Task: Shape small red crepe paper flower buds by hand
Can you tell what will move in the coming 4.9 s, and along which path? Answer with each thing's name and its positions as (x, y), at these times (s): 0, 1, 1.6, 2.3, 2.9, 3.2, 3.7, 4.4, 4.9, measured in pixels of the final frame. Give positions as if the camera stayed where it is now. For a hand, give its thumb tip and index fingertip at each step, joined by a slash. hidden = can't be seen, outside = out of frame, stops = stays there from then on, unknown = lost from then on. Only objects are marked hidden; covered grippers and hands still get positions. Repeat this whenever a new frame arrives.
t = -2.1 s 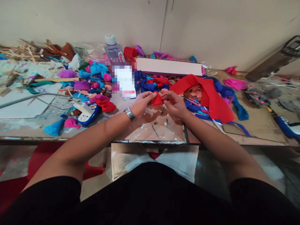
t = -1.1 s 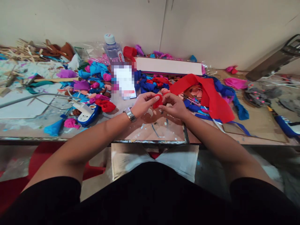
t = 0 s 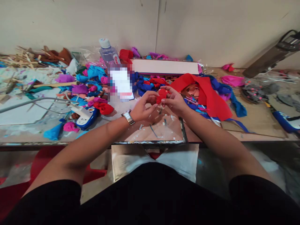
small red crepe paper piece: (161, 96) (158, 95) (158, 96) (157, 95) (157, 96) (158, 97) (159, 96) (160, 102) (158, 101)
left hand: (160, 107)/(158, 97) (159, 103)/(157, 100) (158, 103)/(156, 100) (156, 100)/(154, 99) (155, 103)/(154, 101) stops
right hand: (161, 102)/(161, 88) (158, 104)/(158, 98) (158, 104)/(159, 101) (158, 103)/(158, 101) (157, 105)/(157, 102) (158, 105)/(161, 97) (157, 103)/(162, 93) (155, 108)/(155, 99) (155, 105)/(158, 104)

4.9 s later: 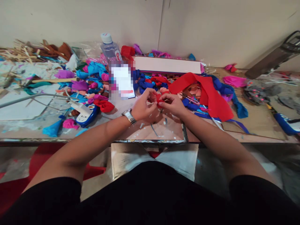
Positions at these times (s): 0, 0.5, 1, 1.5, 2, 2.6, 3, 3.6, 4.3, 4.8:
left hand: (157, 104)/(157, 96) (160, 103)/(157, 98) (159, 102)/(157, 104) (160, 99)/(158, 103) (160, 98)/(157, 104) (160, 99)/(158, 104) (161, 101)/(158, 105) (159, 101)/(158, 103) stops

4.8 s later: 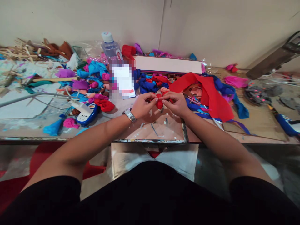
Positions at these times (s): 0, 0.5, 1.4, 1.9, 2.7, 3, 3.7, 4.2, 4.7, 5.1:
small red crepe paper piece: (159, 103) (159, 103) (159, 103) (159, 103) (160, 103) (161, 101) (163, 99) (163, 95) stops

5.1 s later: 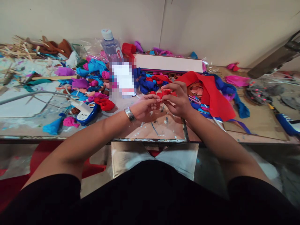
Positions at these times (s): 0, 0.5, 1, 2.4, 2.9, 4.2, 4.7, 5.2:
right hand: (163, 102)/(161, 101) (162, 103)/(162, 101) (161, 102)/(166, 86) (161, 105)/(162, 97) (160, 104)/(161, 96) (160, 101)/(162, 97) stops

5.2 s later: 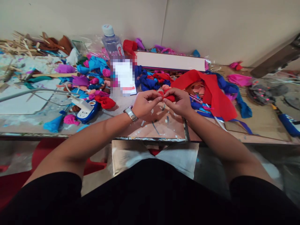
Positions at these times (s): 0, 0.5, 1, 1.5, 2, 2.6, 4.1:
small red crepe paper piece: (169, 98) (167, 97) (164, 97) (164, 96) (165, 96) (164, 95) (167, 88)
right hand: (163, 100)/(164, 97) (162, 99)/(163, 94) (160, 103)/(158, 97) (161, 102)/(161, 97) (160, 102)/(160, 93) (161, 100)/(162, 100) (162, 94)/(165, 92)

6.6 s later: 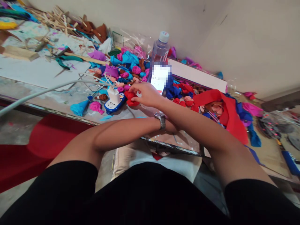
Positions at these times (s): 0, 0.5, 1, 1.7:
right hand: (132, 99)/(130, 94) (128, 91)/(130, 92) (171, 71)/(161, 74) (202, 104)/(199, 98)

